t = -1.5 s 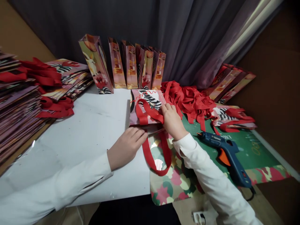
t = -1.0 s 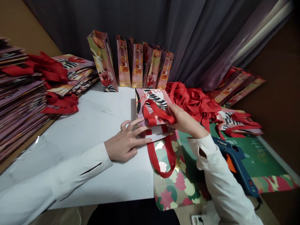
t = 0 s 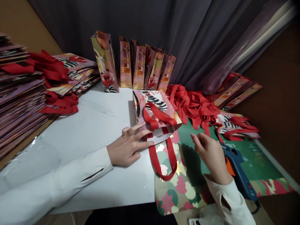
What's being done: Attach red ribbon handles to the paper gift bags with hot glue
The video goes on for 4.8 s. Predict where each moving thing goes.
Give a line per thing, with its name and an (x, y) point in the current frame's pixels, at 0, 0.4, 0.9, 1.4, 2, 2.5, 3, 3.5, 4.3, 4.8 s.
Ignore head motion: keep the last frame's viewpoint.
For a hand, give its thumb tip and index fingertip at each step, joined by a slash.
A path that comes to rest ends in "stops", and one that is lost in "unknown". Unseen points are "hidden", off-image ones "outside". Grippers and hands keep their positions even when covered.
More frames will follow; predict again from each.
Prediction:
blue hot glue gun: (234, 160) (234, 160) (234, 160) (242, 159) (254, 157) (189, 140) (176, 133) (173, 134) (180, 135) (188, 135)
right hand: (191, 137)/(192, 143) (173, 162)/(167, 148) (176, 162)/(168, 151) unknown

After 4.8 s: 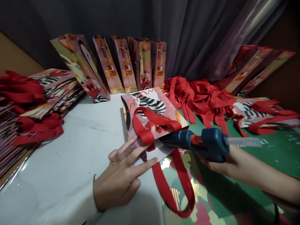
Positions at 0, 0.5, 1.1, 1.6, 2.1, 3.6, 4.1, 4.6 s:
pink zebra gift bag with red handles: (151, 117) (152, 118) (147, 119) (147, 119) (149, 118) (148, 118) (147, 118) (143, 119)
blue hot glue gun: (201, 142) (206, 144) (196, 151) (200, 146) (224, 155) (192, 141) (205, 138) (205, 139)
left hand: (134, 173)/(157, 160) (138, 175)/(157, 162) (141, 176)/(157, 163) (141, 178)/(157, 163) (137, 176)/(156, 163) (135, 175)/(157, 162) (137, 176)/(156, 164) (140, 178)/(156, 164)
right hand: (206, 161)/(201, 156) (213, 160)/(214, 158) (214, 159)/(211, 160) (217, 159)/(213, 157) (216, 172)/(216, 165) (198, 155)/(196, 144) (210, 152)/(212, 146) (218, 147)/(225, 149)

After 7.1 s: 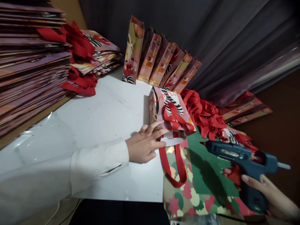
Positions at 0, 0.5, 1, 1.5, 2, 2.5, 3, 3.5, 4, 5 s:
pink zebra gift bag with red handles: (170, 111) (173, 111) (173, 112) (173, 113) (173, 112) (175, 112) (176, 112) (172, 110) (174, 112) (174, 112)
blue hot glue gun: hidden (246, 179) (234, 168) (237, 173) stops
left hand: (153, 149)/(165, 146) (155, 146)/(166, 145) (159, 143)/(167, 143) (157, 142)/(166, 143) (156, 142)/(166, 143) (161, 139)/(165, 139) (164, 138)/(164, 138) (159, 135)/(162, 134) (155, 132)/(162, 131) (155, 133)/(158, 134)

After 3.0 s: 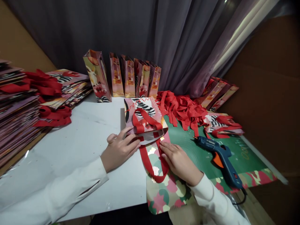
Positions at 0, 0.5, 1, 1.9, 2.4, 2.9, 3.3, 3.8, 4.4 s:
left hand: (138, 143)/(139, 143) (134, 141)/(138, 140) (130, 140)/(139, 137) (132, 141)/(138, 141) (132, 140)/(139, 138) (134, 138)/(139, 138) (137, 138)/(138, 136) (135, 139)/(138, 137) (133, 139)/(138, 138)
right hand: (163, 154)/(158, 146) (162, 134)/(163, 125) (162, 135)/(163, 134) (147, 150)/(138, 142) (163, 139)/(155, 138) (222, 203)/(198, 183) (186, 214)/(185, 194) outside/(184, 217) (212, 176)/(191, 165)

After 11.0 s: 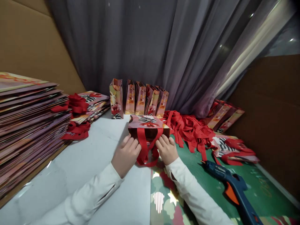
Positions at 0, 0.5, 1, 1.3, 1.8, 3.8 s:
pink zebra gift bag with red handles: (148, 124) (150, 131) (151, 129) (151, 132) (149, 131) (146, 135)
left hand: (137, 146)/(138, 149) (143, 149)/(146, 150) (135, 145)/(133, 151) (133, 147)/(132, 152) (136, 148)/(133, 153) (142, 157)/(145, 149)
right hand: (156, 144)/(154, 143) (153, 149)/(150, 149) (165, 147)/(162, 149) (166, 147)/(164, 149) (166, 149)/(161, 148) (154, 155)/(153, 157)

